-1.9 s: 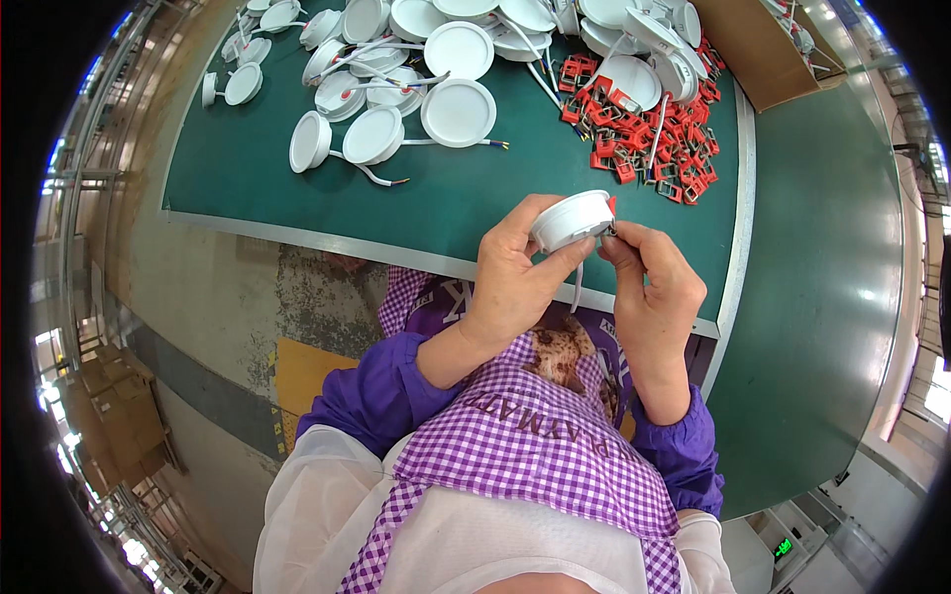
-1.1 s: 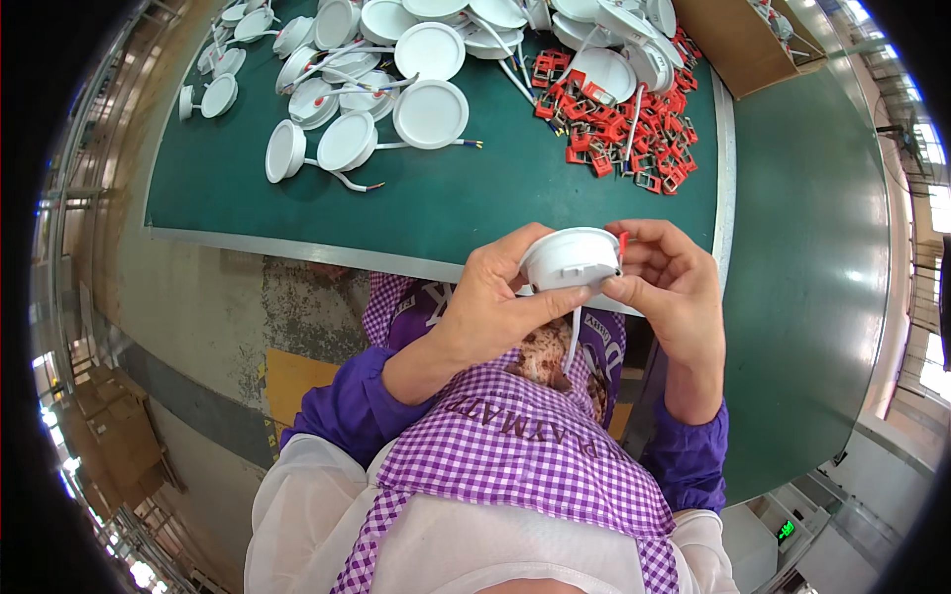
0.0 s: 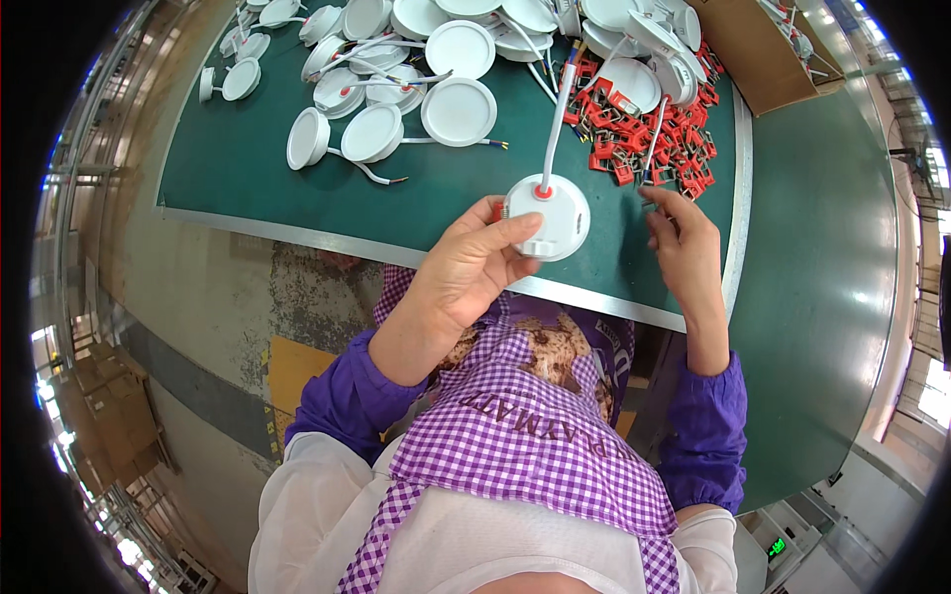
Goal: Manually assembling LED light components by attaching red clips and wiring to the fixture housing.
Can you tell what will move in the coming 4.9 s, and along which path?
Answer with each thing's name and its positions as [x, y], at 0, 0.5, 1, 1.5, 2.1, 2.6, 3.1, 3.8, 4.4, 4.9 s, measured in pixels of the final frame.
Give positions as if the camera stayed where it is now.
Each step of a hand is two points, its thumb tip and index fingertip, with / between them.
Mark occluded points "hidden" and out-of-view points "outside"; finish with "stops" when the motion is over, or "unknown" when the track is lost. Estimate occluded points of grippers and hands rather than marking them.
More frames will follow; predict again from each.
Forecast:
white round LED downlight with cable: [547, 217] [562, 236] [559, 230] [562, 227] [554, 241] [572, 264] [579, 276] hidden hidden hidden
white round LED downlight with cable: [459, 111] [459, 111] [459, 111] [459, 111] [459, 111] [459, 111] [459, 111] [475, 110] [505, 131] [524, 200]
red spring clip: [498, 212] [506, 228] [515, 245] [521, 247] [508, 252] [527, 278] [534, 284] hidden hidden hidden
red spring clip: [649, 205] [623, 229] [610, 226] [603, 222] [594, 234] [619, 253] [626, 268] hidden hidden hidden
left hand: [532, 217]/[530, 199] [557, 238]/[556, 218] [569, 247]/[552, 225] [569, 249]/[564, 212] [562, 265]/[560, 235] [581, 294]/[588, 247] [582, 309]/[606, 254] [494, 139]/[502, 80] [528, 161]/[526, 79] [499, 165]/[547, 171]
right hand: [652, 219]/[651, 197] [634, 235]/[639, 226] [616, 250]/[618, 233] [604, 252]/[607, 237] [599, 258]/[604, 251] [592, 288]/[613, 235] [606, 301]/[612, 255] [645, 137]/[648, 129] [654, 171]/[654, 160] [663, 187]/[650, 179]

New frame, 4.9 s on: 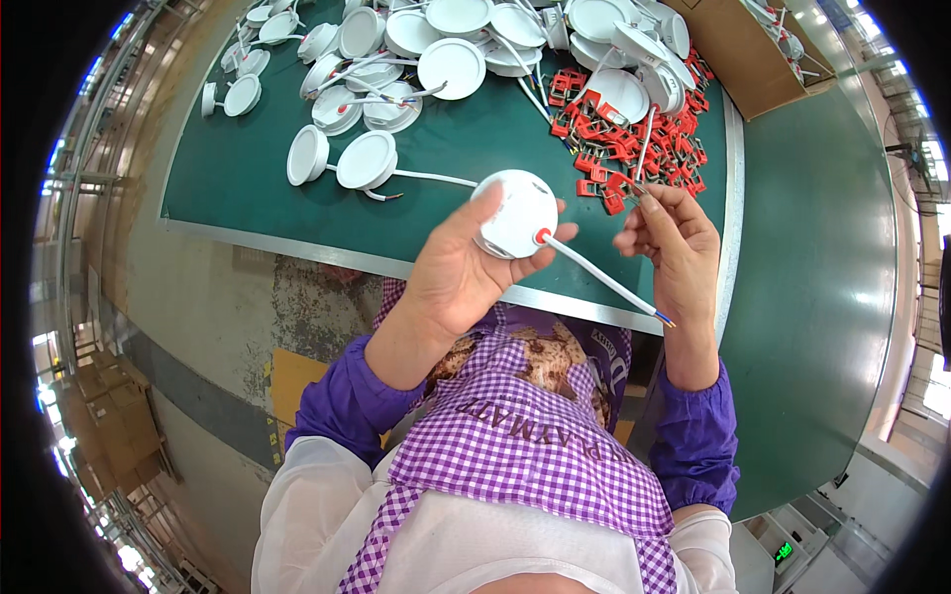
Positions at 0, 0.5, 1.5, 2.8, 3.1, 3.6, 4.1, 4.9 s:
white round LED downlight with cable: [514, 214] [543, 243] [546, 238] [561, 271] [550, 289] [539, 250] [557, 237] [557, 240]
red spring clip: [626, 186] [595, 210] [585, 226] [601, 252] [583, 269] [549, 259] [517, 250] [518, 258]
red spring clip: hidden hidden hidden hidden hidden [611, 191] [612, 228] [594, 231]
left hand: [489, 181]/[537, 185] [560, 243]/[560, 221] [569, 249]/[560, 228] [587, 303]/[583, 272] [557, 313]/[563, 279] [511, 228]/[512, 210] [558, 243]/[545, 232] [567, 261]/[561, 233]
right hand: [651, 197]/[639, 189] [608, 223]/[609, 206] [595, 256]/[594, 239] [598, 279]/[606, 239] [586, 288]/[591, 242] [619, 205]/[615, 181] [612, 234]/[618, 224] [601, 258]/[602, 244]

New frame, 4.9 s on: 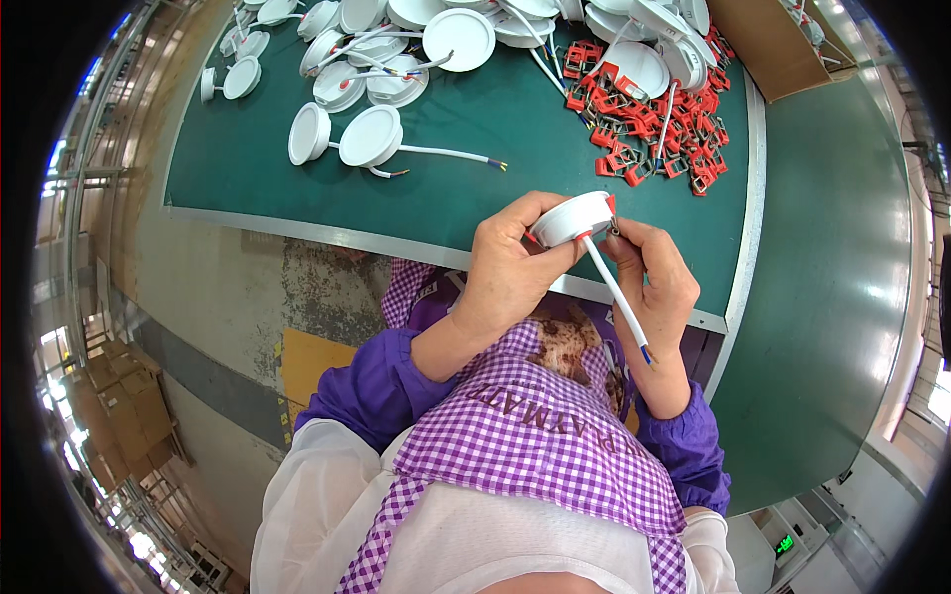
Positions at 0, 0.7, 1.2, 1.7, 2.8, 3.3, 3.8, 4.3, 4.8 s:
white round LED downlight with cable: [572, 220] [573, 226] [590, 237] [603, 233] hidden hidden hidden hidden hidden
white round LED downlight with cable: [370, 135] [370, 135] [370, 135] [370, 135] [507, 179] [551, 222] [559, 219] [567, 215] [569, 226]
red spring clip: [530, 238] [533, 246] [545, 254] [553, 248] hidden hidden hidden hidden hidden
red spring clip: [612, 211] [611, 211] [635, 219] [643, 205] hidden hidden hidden hidden hidden
red spring clip: hidden hidden hidden hidden [615, 179] [612, 170] [603, 193] [601, 198] [608, 207]
left hand: [583, 241]/[576, 212] [585, 244]/[576, 219] [591, 263]/[590, 227] [562, 267]/[563, 204] [504, 190]/[504, 159] [549, 216]/[557, 200] [565, 219]/[566, 199] [577, 233]/[568, 204] [582, 246]/[579, 216]
right hand: [619, 239]/[620, 224] [612, 237]/[618, 231] [622, 255]/[644, 200] [647, 230]/[652, 191] [635, 182]/[643, 169] [614, 182]/[627, 169] [613, 211]/[622, 196] [612, 230]/[611, 216] [611, 235]/[618, 227]

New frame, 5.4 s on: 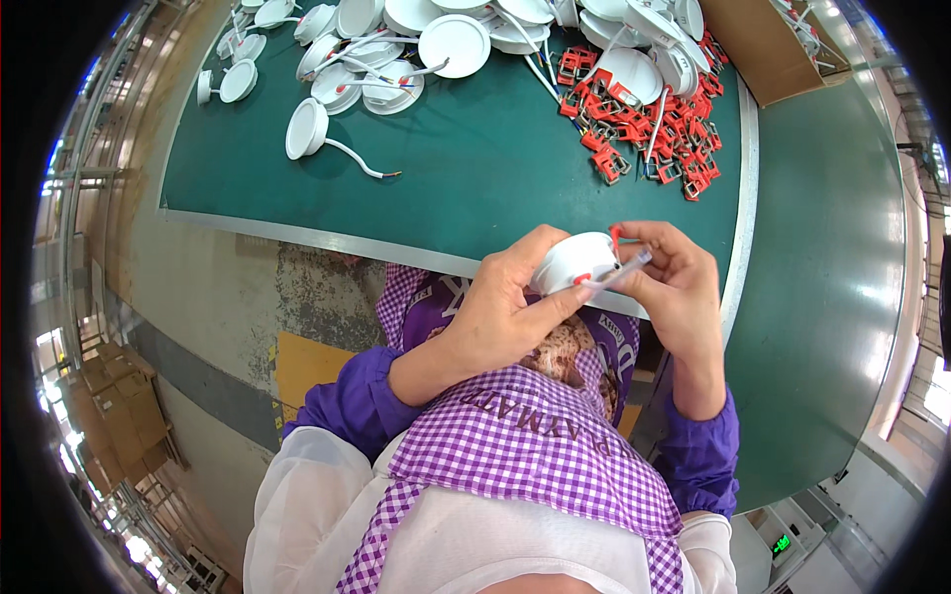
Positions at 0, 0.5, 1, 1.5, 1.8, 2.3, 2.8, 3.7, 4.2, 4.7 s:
white round LED downlight with cable: [575, 264] [510, 227] [541, 233] [553, 227] [557, 233] [564, 238] [604, 265] hidden hidden hidden
white round LED downlight with cable: [455, 46] [455, 46] [455, 46] [455, 46] [455, 46] [455, 46] [455, 46] [466, 50] [452, 107] [530, 185]
red spring clip: hidden [613, 174] [614, 185] [595, 217] [594, 219] [610, 219] [655, 251] hidden hidden hidden
red spring clip: hidden hidden [596, 171] [596, 171] [596, 171] [596, 171] [596, 171] [602, 167] [614, 167] [583, 176]
left hand: [586, 291]/[583, 261] [498, 243]/[501, 195] [561, 249]/[553, 211] [574, 247]/[564, 214] [574, 251]/[567, 218] [585, 261]/[582, 228] [613, 303]/[624, 260] [487, 77]/[497, 26] [411, 97]/[448, 70] [550, 192]/[544, 161]
right hand: [605, 276]/[617, 228] [627, 188]/[625, 166] [623, 204]/[629, 200] [607, 246]/[607, 232] [602, 248]/[602, 236] [603, 248]/[620, 216] [628, 285]/[636, 230] [607, 176]/[625, 173] [616, 180]/[621, 179] [589, 201]/[596, 184]

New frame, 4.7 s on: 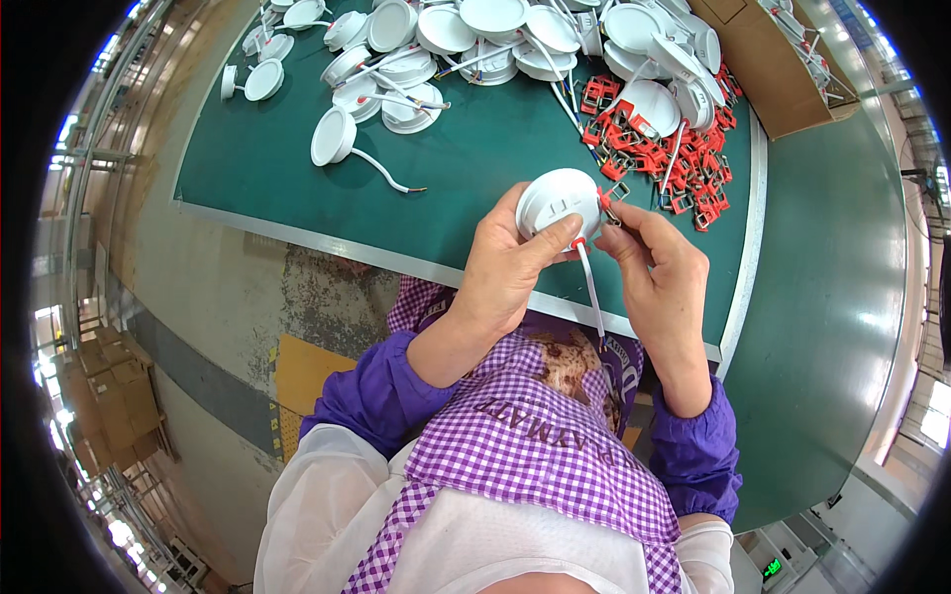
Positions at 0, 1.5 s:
white round LED downlight with cable: [559, 211] [634, 231]
left hand: [574, 217]/[568, 186] [615, 284]/[618, 221]
right hand: [609, 228]/[617, 212] [652, 250]/[647, 235]

